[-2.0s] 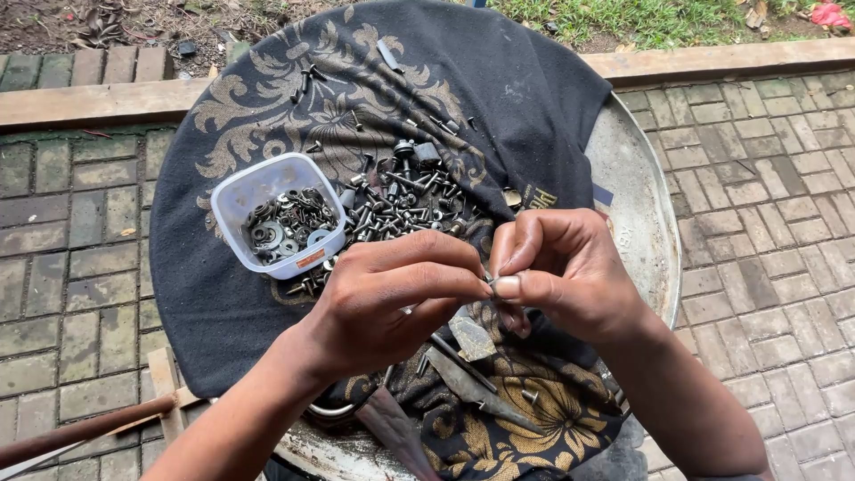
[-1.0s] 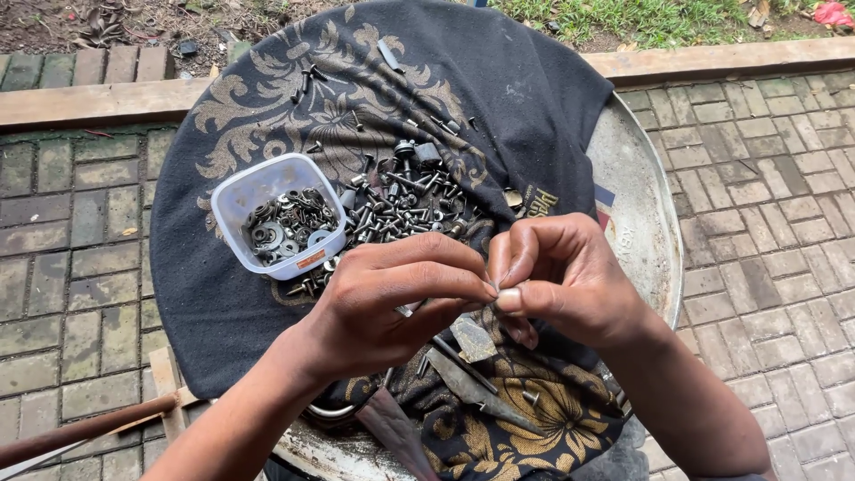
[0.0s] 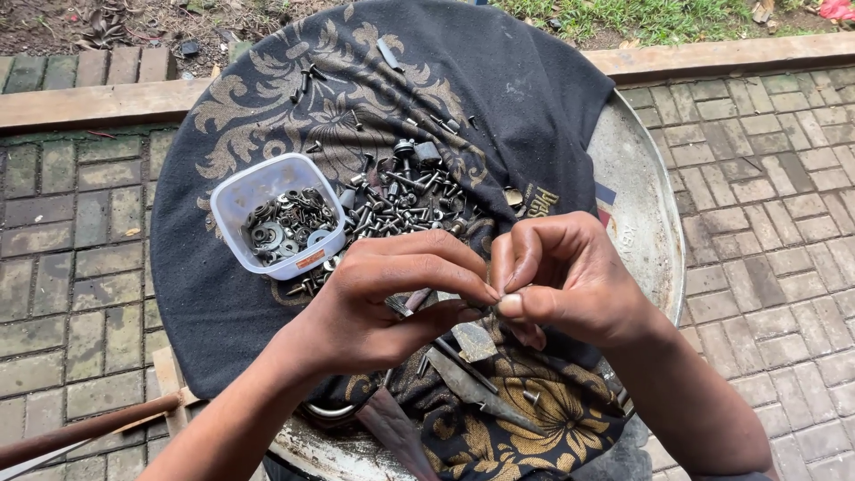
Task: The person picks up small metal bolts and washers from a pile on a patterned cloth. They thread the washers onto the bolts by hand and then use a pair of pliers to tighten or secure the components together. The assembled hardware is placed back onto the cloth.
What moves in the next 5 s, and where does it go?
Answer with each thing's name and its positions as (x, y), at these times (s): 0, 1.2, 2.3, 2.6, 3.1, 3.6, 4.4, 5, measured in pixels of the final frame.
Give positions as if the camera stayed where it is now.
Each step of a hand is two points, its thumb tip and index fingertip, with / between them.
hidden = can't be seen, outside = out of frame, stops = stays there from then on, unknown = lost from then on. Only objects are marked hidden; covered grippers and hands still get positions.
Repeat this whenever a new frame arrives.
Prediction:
small metal bolt: (490, 306) (493, 309) (491, 302) (489, 292) (489, 295) (468, 223) (433, 266) (395, 246)
flat tapered metal blade: (474, 391) (474, 391) (474, 391) (474, 391) (474, 391) (474, 391) (455, 329) (441, 283)
left hand: (478, 312)/(493, 302) (481, 315)/(496, 310) (479, 310)/(490, 314) (470, 304)/(479, 303) (471, 300)/(475, 313) (434, 239)/(463, 212) (433, 266)/(431, 258) (386, 253)/(415, 235)
right hand: (503, 305)/(528, 289) (500, 312)/(529, 300) (504, 299)/(532, 288) (508, 301)/(534, 289) (498, 305)/(525, 291) (464, 234)/(466, 202) (454, 340)/(459, 345) (439, 373)/(437, 368)

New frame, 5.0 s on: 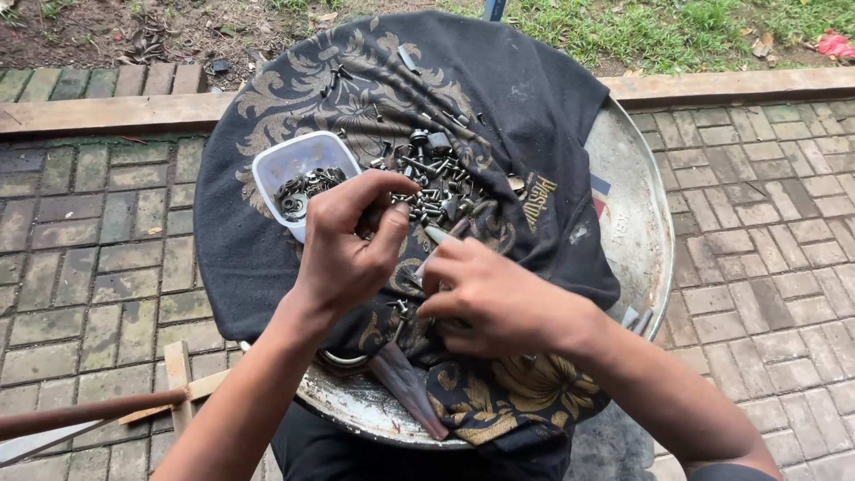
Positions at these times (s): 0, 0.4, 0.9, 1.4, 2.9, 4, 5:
small metal bolt: (405, 199) (426, 213) (453, 231) (453, 236) (449, 229) (446, 241) (447, 238)
flat tapered metal blade: (444, 240) (448, 243) (455, 227) stops
left hand: (397, 205)/(422, 191) (384, 210)/(413, 217) (444, 239)/(449, 226) (452, 245)/(452, 226) (443, 233)/(445, 230) (446, 255)/(439, 241) (449, 250)/(444, 234)
right hand: (440, 325)/(438, 318) (444, 284)/(447, 282) (462, 240)/(462, 229) (461, 245)/(469, 238) (442, 270)/(451, 268) (465, 236)/(467, 229) (462, 250)/(464, 237)

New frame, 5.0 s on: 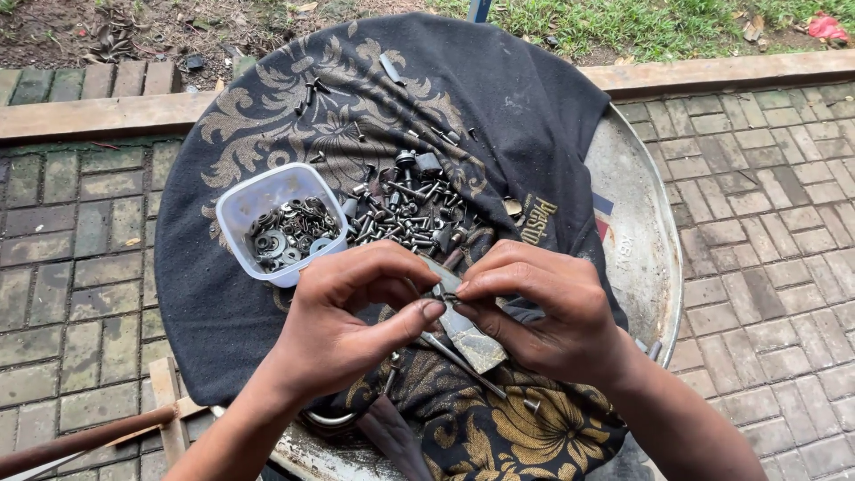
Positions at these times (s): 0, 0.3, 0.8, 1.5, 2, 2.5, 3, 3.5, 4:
left hand: (442, 307)/(436, 290) (442, 304)/(440, 281) (447, 312)/(443, 297) (444, 317)/(440, 307) (444, 317)/(438, 310) (439, 317)/(438, 310) (443, 319)/(442, 311) (441, 316)/(435, 308) (439, 315)/(433, 308)
right hand: (456, 308)/(459, 295) (459, 297)/(457, 285) (484, 307)/(461, 292) (480, 320)/(459, 300) (477, 314)/(462, 298) (465, 317)/(456, 311) (468, 293)/(471, 288) (485, 318)/(460, 303) (462, 322)/(455, 315)

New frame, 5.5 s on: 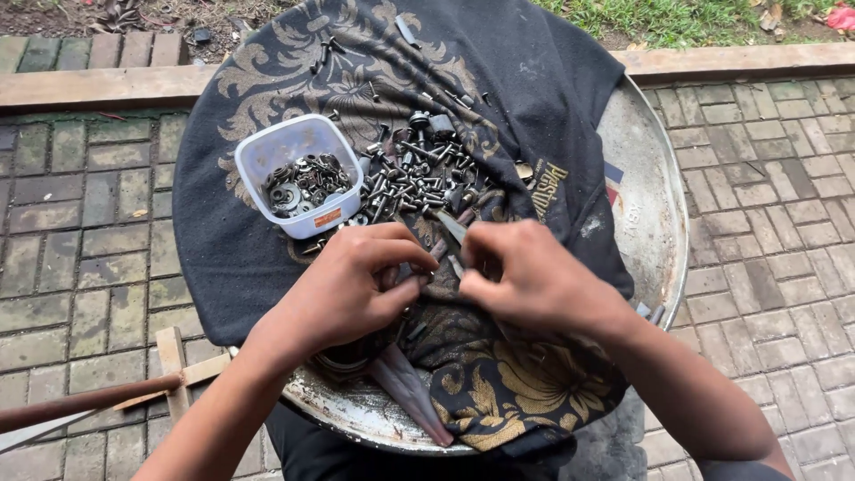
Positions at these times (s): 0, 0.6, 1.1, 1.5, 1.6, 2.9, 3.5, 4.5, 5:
thin metal rod tool: hidden (488, 280) (510, 265) (496, 288) (504, 307) (492, 301) (495, 303) (501, 284) (499, 289)
left hand: (423, 280)/(437, 271) (419, 280)/(429, 269) (414, 275)/(423, 268) stops
right hand: (466, 278)/(467, 279) (476, 258)/(464, 235) (484, 266)/(484, 263) (457, 284)/(470, 285) (457, 300)/(478, 310) (451, 282)/(476, 299) (452, 286)/(480, 301) (455, 277)/(480, 285) (453, 284)/(478, 291)

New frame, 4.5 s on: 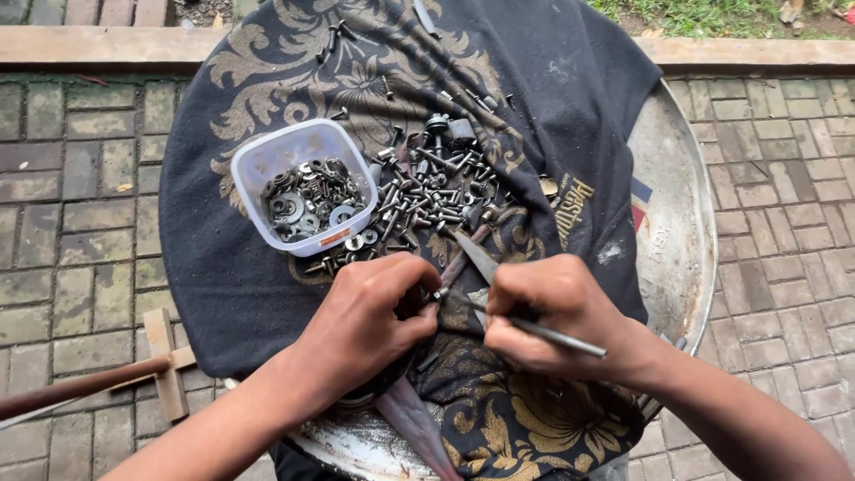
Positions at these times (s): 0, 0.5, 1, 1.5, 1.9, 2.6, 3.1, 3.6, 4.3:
thin metal rod tool: (529, 326) (526, 330) (525, 326) (523, 333) (515, 333) (517, 336) (515, 346) (513, 337) (518, 319)
left hand: (431, 305)/(435, 292) (433, 309)/(438, 294) (429, 303)/(438, 287) (432, 301)/(430, 283) (428, 307)/(424, 295) (429, 302)/(418, 295) (428, 308)/(421, 296) (430, 301)/(419, 295) (425, 302)/(444, 282)
right hand: (479, 315)/(506, 327) (476, 322)/(503, 332) (477, 311)/(495, 317) (479, 316)/(485, 319) (470, 312)/(484, 314) (464, 319)/(483, 323) (466, 323)/(490, 331) (458, 316)/(478, 322) (461, 299)/(479, 310)

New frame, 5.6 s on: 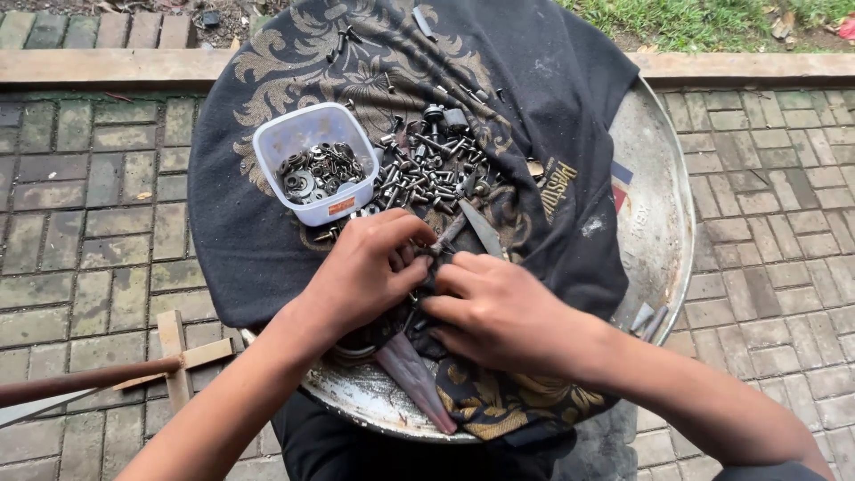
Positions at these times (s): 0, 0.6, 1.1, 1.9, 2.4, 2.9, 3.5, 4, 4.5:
small metal bolt: (429, 254) (456, 223) (508, 143) (497, 141) (483, 146) (481, 150) (482, 151) (479, 147) (493, 167)
small metal nut: hidden hidden (513, 142) (501, 139) (488, 141) (486, 144) (488, 146) (485, 143) (490, 161)
left hand: (423, 259)/(431, 246) (447, 239)/(459, 224) (510, 162)/(514, 137) (494, 153)/(501, 133) (480, 152)/(474, 136) (476, 154)/(472, 157) (481, 159)/(468, 162) (479, 157)/(464, 161) (482, 166)/(461, 193)
right hand: (435, 321)/(435, 311) (508, 230)/(509, 219) (518, 155)/(525, 142) (498, 161)/(506, 146) (517, 152)/(498, 141) (520, 168)/(495, 157) (512, 171)/(500, 163) (513, 165)/(518, 155) (504, 181)/(510, 170)

